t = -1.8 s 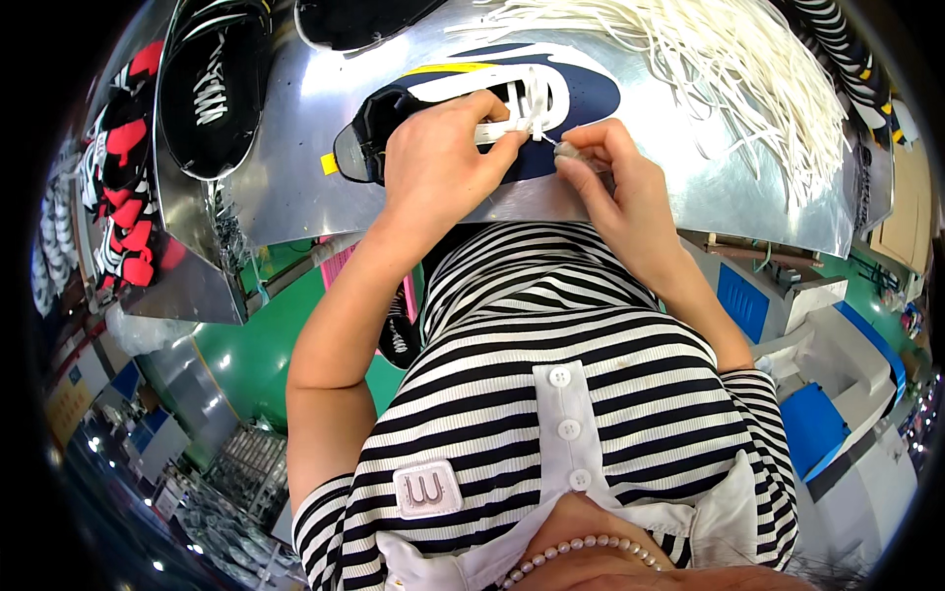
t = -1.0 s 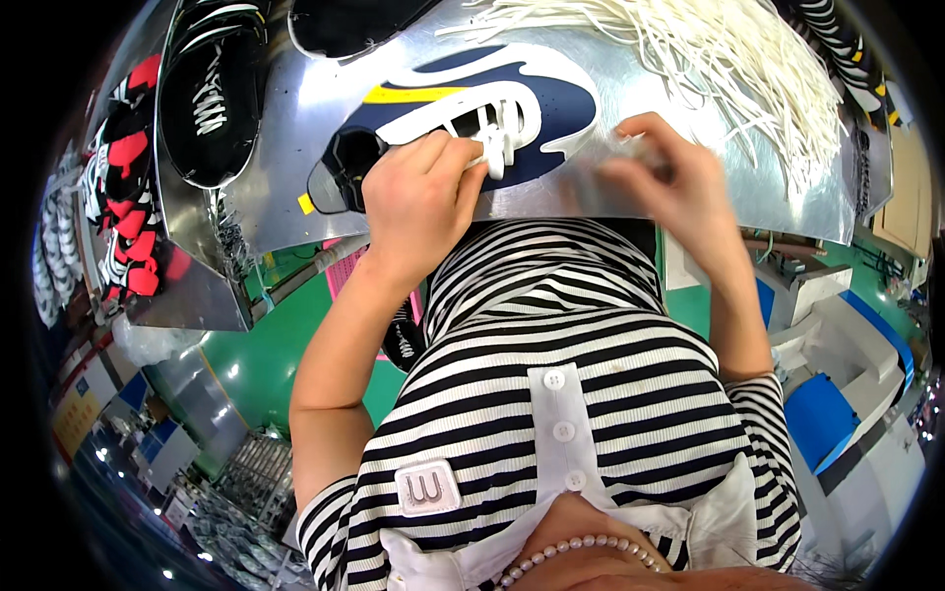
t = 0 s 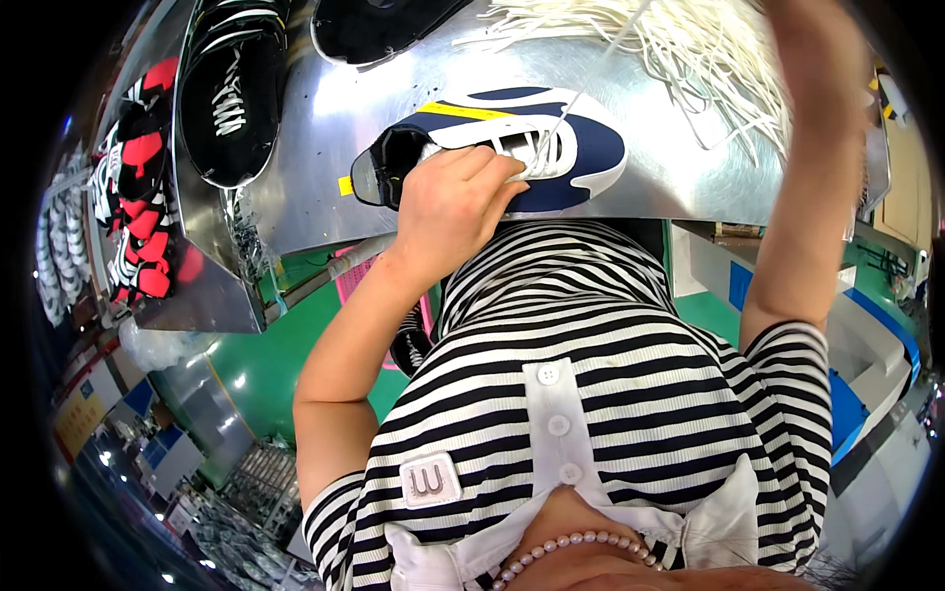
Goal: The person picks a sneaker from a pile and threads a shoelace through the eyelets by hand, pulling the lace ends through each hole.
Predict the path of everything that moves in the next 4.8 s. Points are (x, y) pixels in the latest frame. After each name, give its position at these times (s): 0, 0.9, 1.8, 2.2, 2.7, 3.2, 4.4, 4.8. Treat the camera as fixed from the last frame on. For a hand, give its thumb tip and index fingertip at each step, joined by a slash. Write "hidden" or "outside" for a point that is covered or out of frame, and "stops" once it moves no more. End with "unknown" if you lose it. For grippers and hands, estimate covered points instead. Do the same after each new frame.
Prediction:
navy and white sneaker upper: (490, 145) (474, 149) (480, 161) (473, 150) (475, 144) (471, 126) (473, 123) (486, 144)
white shoelace: (543, 145) (523, 151) (516, 161) (510, 146) (500, 137) (507, 118) (513, 115) (526, 134)
lacing hook tool: (521, 124) (536, 93) (575, 112) (580, 85) (583, 125) (585, 164) (547, 168) (593, 150)
left hand: (520, 186)/(514, 166) (503, 133)/(465, 105) (483, 150)/(463, 107) (481, 156)/(459, 109) (467, 116)/(459, 96) (477, 171)/(453, 131) (502, 162)/(486, 143) (509, 186)/(503, 161)
right hand: outside (507, 109)/(503, 88) (556, 120)/(557, 108) (546, 85)/(544, 73) (505, 188)/(482, 179) (544, 176)/(540, 162) (534, 169)/(543, 168) (578, 151)/(578, 144)

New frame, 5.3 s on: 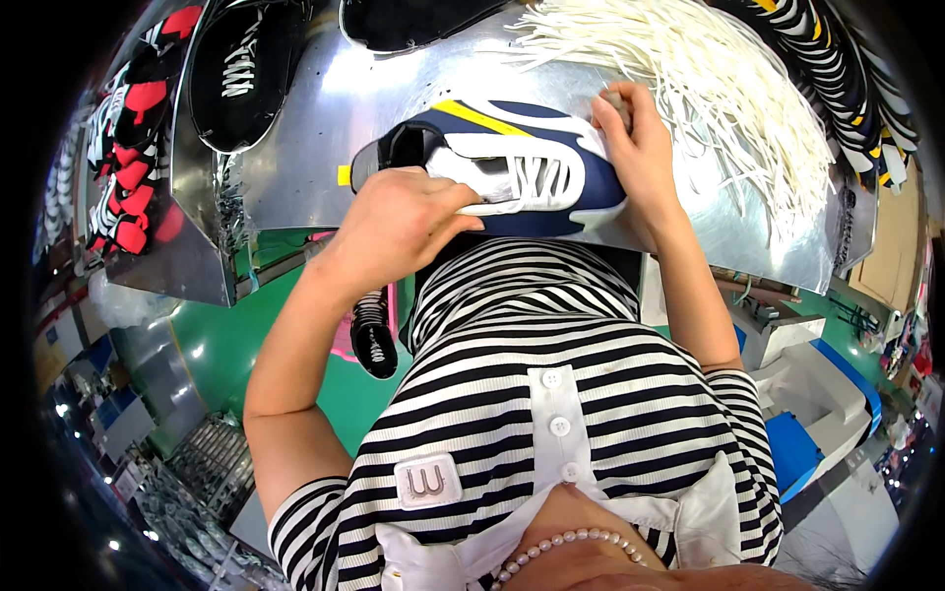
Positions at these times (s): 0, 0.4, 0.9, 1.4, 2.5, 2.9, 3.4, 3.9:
navy and white sneaker upper: (490, 170) (506, 151) (473, 184) (460, 258) (476, 205) (481, 211) (518, 210) (544, 199)
white shoelace: (537, 179) (533, 187) (501, 248) (483, 317) (510, 221) (512, 243) (535, 283) (550, 216)
lacing hook tool: (616, 108) (620, 136) (625, 177) (628, 228) (629, 212) (544, 222) (610, 225) (682, 165)
left hand: (477, 227)/(469, 208) (464, 184)/(477, 151) (529, 224)/(525, 213) (500, 314)/(486, 297) (460, 218)/(470, 189) (482, 229)/(484, 203) (493, 231)/(514, 204) (463, 203)/(488, 162)
right hand: (592, 104)/(603, 101) (603, 154)/(607, 139) (588, 184)/(600, 164) (592, 233)/(602, 205) (580, 203)/(576, 193) (521, 232)/(528, 222) (568, 264)/(579, 259) (636, 169)/(664, 164)

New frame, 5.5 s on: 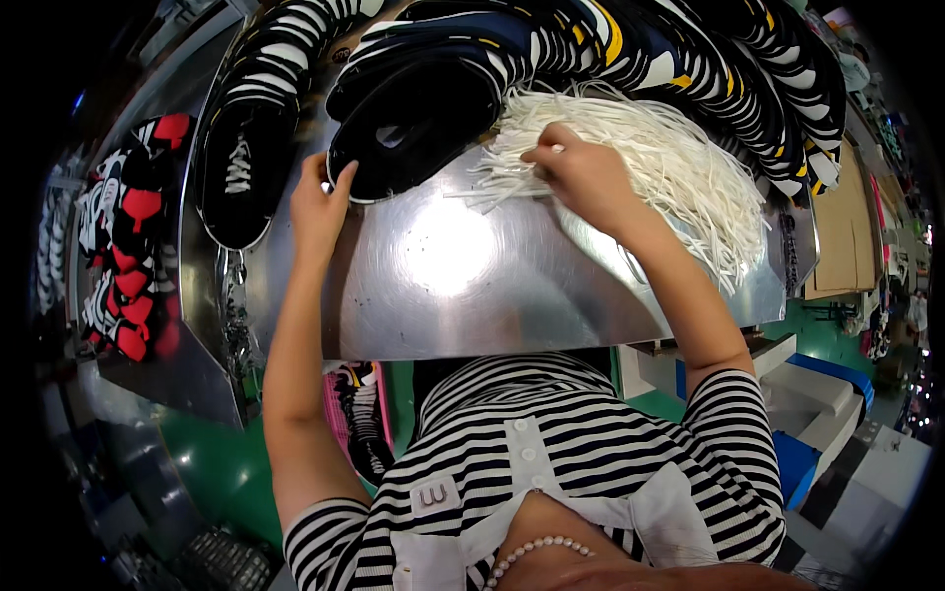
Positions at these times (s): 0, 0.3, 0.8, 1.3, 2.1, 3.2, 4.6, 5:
lacing hook tool: hidden hidden hidden (492, 268) (495, 310) hidden (517, 304) (586, 358)
navy and white sneaker upper: (415, 130) (318, 200) (410, 308) (406, 309) (434, 300) (444, 354) (412, 258) (443, 299)
white shoelace: hidden (514, 200) (742, 461) (468, 316) (478, 319) (492, 349) (471, 258) (524, 330)
left hand: (347, 163)/(330, 158) (298, 222)/(280, 211) (392, 301)/(375, 292) (422, 258)/(442, 273) (458, 292)/(462, 288) (485, 330)/(481, 308) (429, 283)/(422, 267) (448, 304)/(438, 284)
right hand: (542, 169)/(533, 158) (536, 192)/(534, 186) (829, 424)/(833, 423) (461, 272)/(458, 277) (486, 317)/(489, 304) (489, 319)/(498, 308) (490, 325)/(493, 325) (571, 362)/(568, 354)

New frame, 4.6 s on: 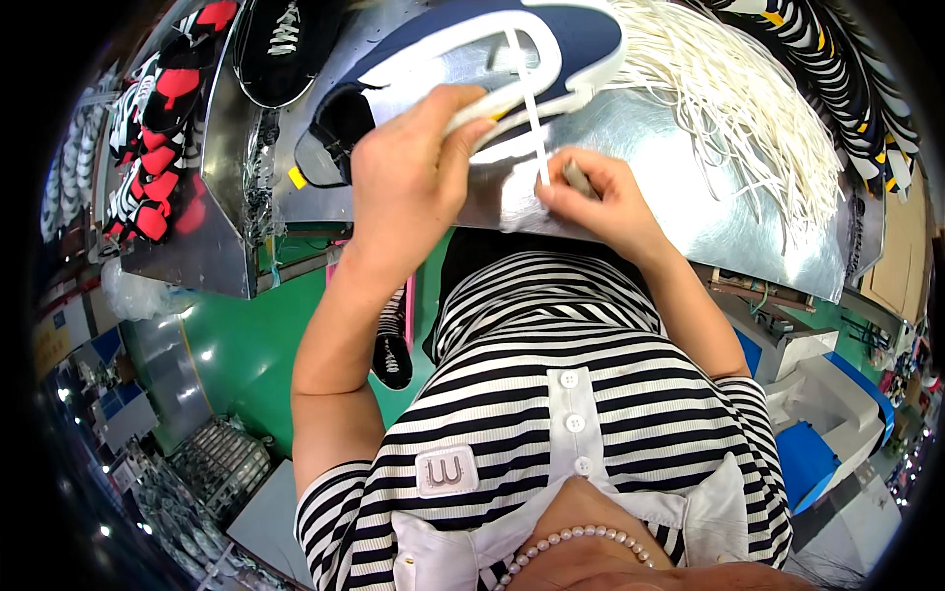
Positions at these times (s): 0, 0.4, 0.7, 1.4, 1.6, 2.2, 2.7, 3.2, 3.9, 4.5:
lacing hook tool: (577, 179) (646, 258) (603, 129) (586, 188) (584, 187) (635, 150) (682, 117) (628, 119) (622, 126) (678, 136)
navy and white sneaker upper: (465, 81) (491, 146) (496, 153) (502, 153) (500, 154) (511, 163) (510, 151) (489, 156) (495, 159) (546, 151)
white shoelace: (532, 118) (581, 211) (567, 144) (558, 135) (556, 135) (551, 131) (575, 204) (574, 232) (548, 216) (371, 145)
left hand: (481, 120)/(475, 100) (498, 161)/(490, 139) (520, 168)/(512, 139) (540, 152)/(519, 155) (538, 151)/(516, 152) (537, 184)/(542, 164) (518, 198)/(536, 184) (547, 185)/(543, 192) (504, 174)/(500, 169) (257, 151)/(258, 146)
right hand: (542, 196)/(546, 199) (628, 259)/(626, 250) (565, 131)/(563, 118) (573, 185)/(578, 177) (571, 184)/(576, 181) (565, 190)/(571, 172) (645, 129)/(657, 110) (565, 137)/(603, 105) (562, 145)/(596, 119) (634, 141)/(655, 122)

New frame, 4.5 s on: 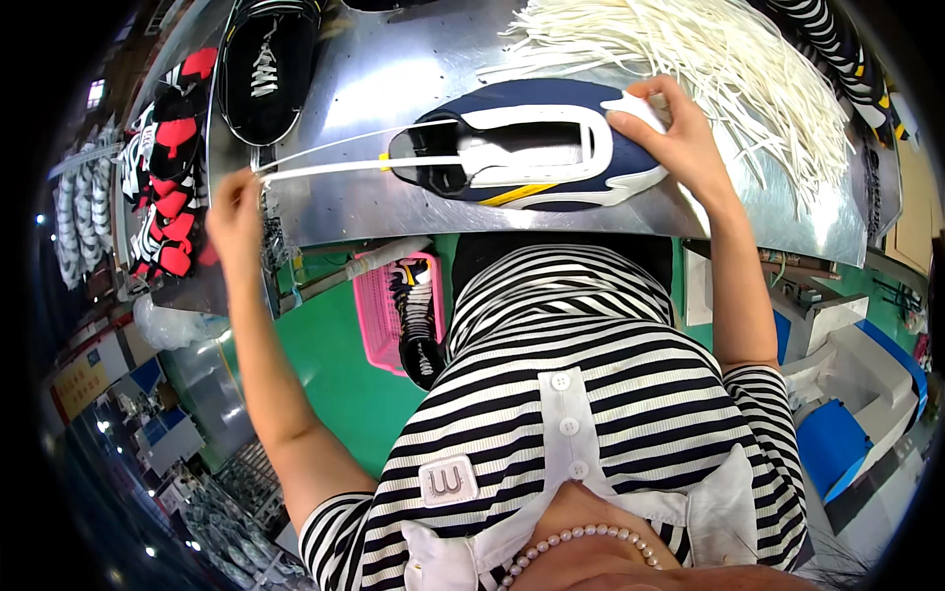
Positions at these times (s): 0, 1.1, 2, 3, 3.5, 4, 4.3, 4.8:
lacing hook tool: (659, 106) (602, 104) (608, 149) (557, 101) (568, 86) (584, 182) stops
navy and white sneaker upper: (524, 145) (517, 130) (512, 162) (505, 147) (503, 154) (509, 149) stops
white shoelace: (362, 164) (554, 111) (568, 167) (564, 158) (574, 147) (554, 151) stops
left hand: (255, 187)/(255, 182) (535, 125)/(525, 102) (539, 148)/(533, 142) (535, 129)/(530, 112) (362, 177)/(354, 158) (526, 170)/(505, 152) (525, 169)/(505, 160) (534, 181)/(520, 171)
right hand: (610, 120)/(634, 96) (567, 107)/(562, 98) (576, 146)/(581, 131) (554, 101)/(555, 87) (560, 86)/(566, 78) (576, 185)/(579, 162) (567, 188)/(572, 171) (568, 186)/(580, 169)

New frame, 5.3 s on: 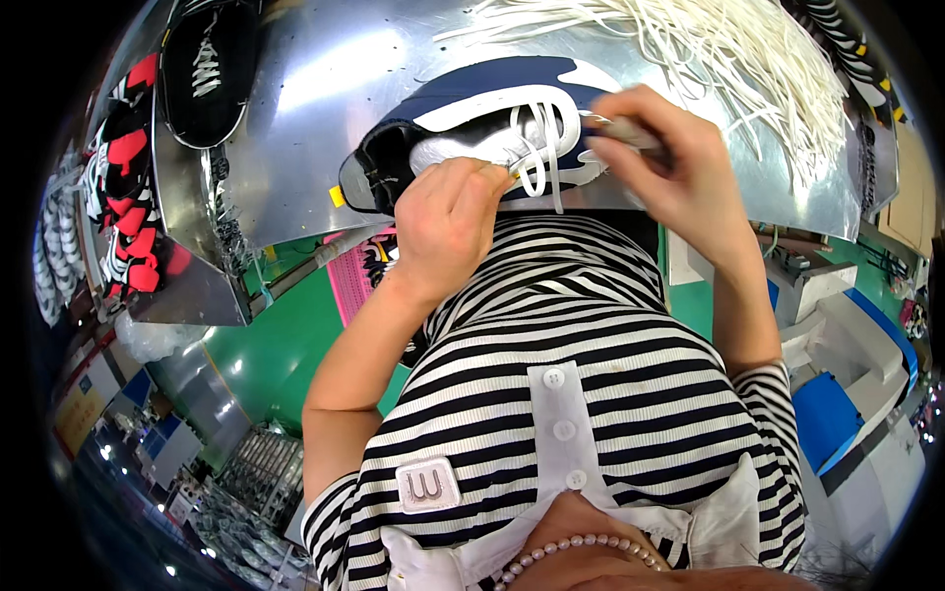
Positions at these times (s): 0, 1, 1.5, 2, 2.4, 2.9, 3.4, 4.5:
lacing hook tool: (628, 133) (523, 99) (552, 141) (563, 116) (627, 93) (587, 153) (589, 292) (569, 86)
navy and white sneaker upper: (480, 136) (469, 158) (473, 155) (477, 138) (481, 122) (484, 106) (426, 49) (458, 109)
white shoelace: (536, 148) (519, 155) (521, 159) (535, 143) (521, 127) (540, 111) (469, 46) (526, 89)
left hand: (505, 184)/(501, 172) (486, 144)/(449, 114) (488, 148)/(452, 113) (485, 129)/(453, 92) (460, 130)/(437, 82) (521, 140)/(506, 118) (462, 70)/(444, 50) (517, 136)/(491, 108)
right hand: (590, 152)/(589, 133) (494, 117)/(493, 106) (526, 146)/(539, 133) (557, 128)/(567, 113) (597, 88)/(610, 88) (548, 175)/(564, 174) (594, 274)/(593, 264) (532, 84)/(537, 64)

